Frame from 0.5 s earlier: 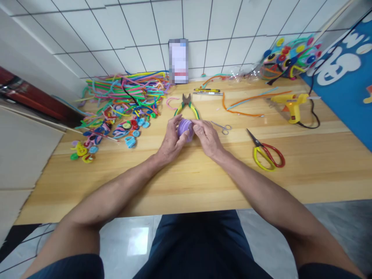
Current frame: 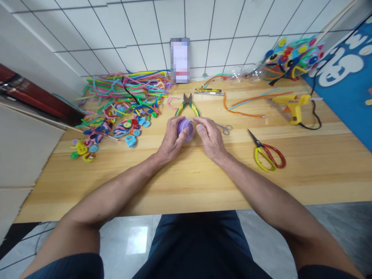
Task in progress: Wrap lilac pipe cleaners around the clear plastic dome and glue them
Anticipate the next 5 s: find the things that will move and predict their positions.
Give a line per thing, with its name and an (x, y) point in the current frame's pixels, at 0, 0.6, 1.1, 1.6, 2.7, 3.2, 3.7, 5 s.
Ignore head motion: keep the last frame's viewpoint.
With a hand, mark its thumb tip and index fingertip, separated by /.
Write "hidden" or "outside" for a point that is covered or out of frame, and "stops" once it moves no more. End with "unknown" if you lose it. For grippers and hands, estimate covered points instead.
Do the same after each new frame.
left hand: (187, 131)/(185, 119) (187, 130)/(185, 119) (187, 130)/(185, 119) (187, 129)/(184, 118) (185, 127)/(184, 118) (186, 127)/(186, 119) (181, 126)/(182, 118) (186, 127)/(186, 119)
right hand: (197, 125)/(189, 123) (202, 120)/(192, 128) (204, 119)/(195, 128) (200, 123)/(192, 132) (205, 118)/(204, 128) outside/(361, 161) (203, 127)/(200, 123) (223, 81)/(235, 90)

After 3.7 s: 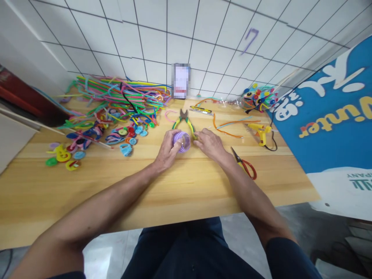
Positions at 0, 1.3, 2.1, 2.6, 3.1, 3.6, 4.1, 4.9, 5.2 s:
right hand: (196, 141)/(194, 138) (223, 115)/(229, 121) (105, 77)/(114, 81) (190, 97)/(195, 101) (245, 137)/(242, 138) (230, 138)/(229, 139) (185, 115)/(188, 114) (183, 127)/(189, 127) (204, 132)/(203, 131)

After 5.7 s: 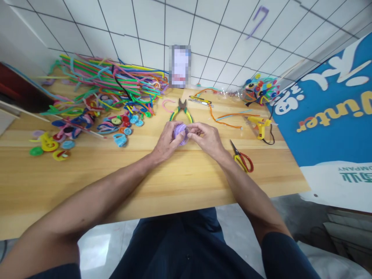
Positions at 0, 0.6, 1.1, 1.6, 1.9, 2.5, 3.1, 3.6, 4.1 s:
right hand: (188, 134)/(185, 130) (208, 119)/(212, 117) (191, 127)/(197, 136) (191, 133)/(198, 134) (194, 129)/(198, 129) (206, 122)/(204, 124) (198, 129)/(201, 137) (200, 125)/(197, 135) (190, 132)/(190, 133)

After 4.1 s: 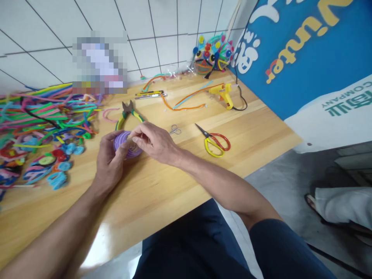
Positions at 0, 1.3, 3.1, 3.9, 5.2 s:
left hand: (127, 143)/(122, 133) (131, 145)/(127, 133) (129, 142)/(128, 133) (135, 148)/(131, 134) (136, 148)/(133, 130)

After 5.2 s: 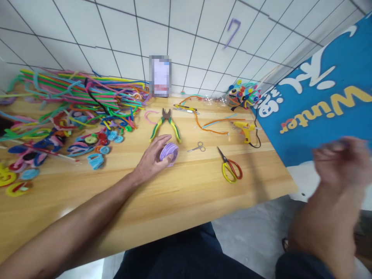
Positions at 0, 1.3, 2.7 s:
right hand: (327, 145)/(299, 142) (225, 130)/(220, 132) (226, 130)/(225, 126)

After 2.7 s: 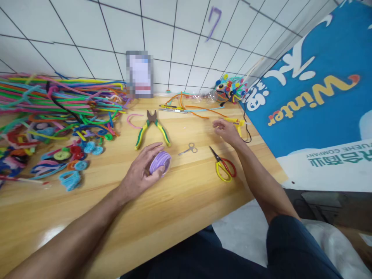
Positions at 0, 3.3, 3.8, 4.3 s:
yellow hot glue gun: (237, 124) (230, 128) (225, 128) (225, 128)
right hand: (217, 128)/(216, 124) (230, 135)/(233, 134) (222, 134)/(225, 132) (223, 134)/(226, 133)

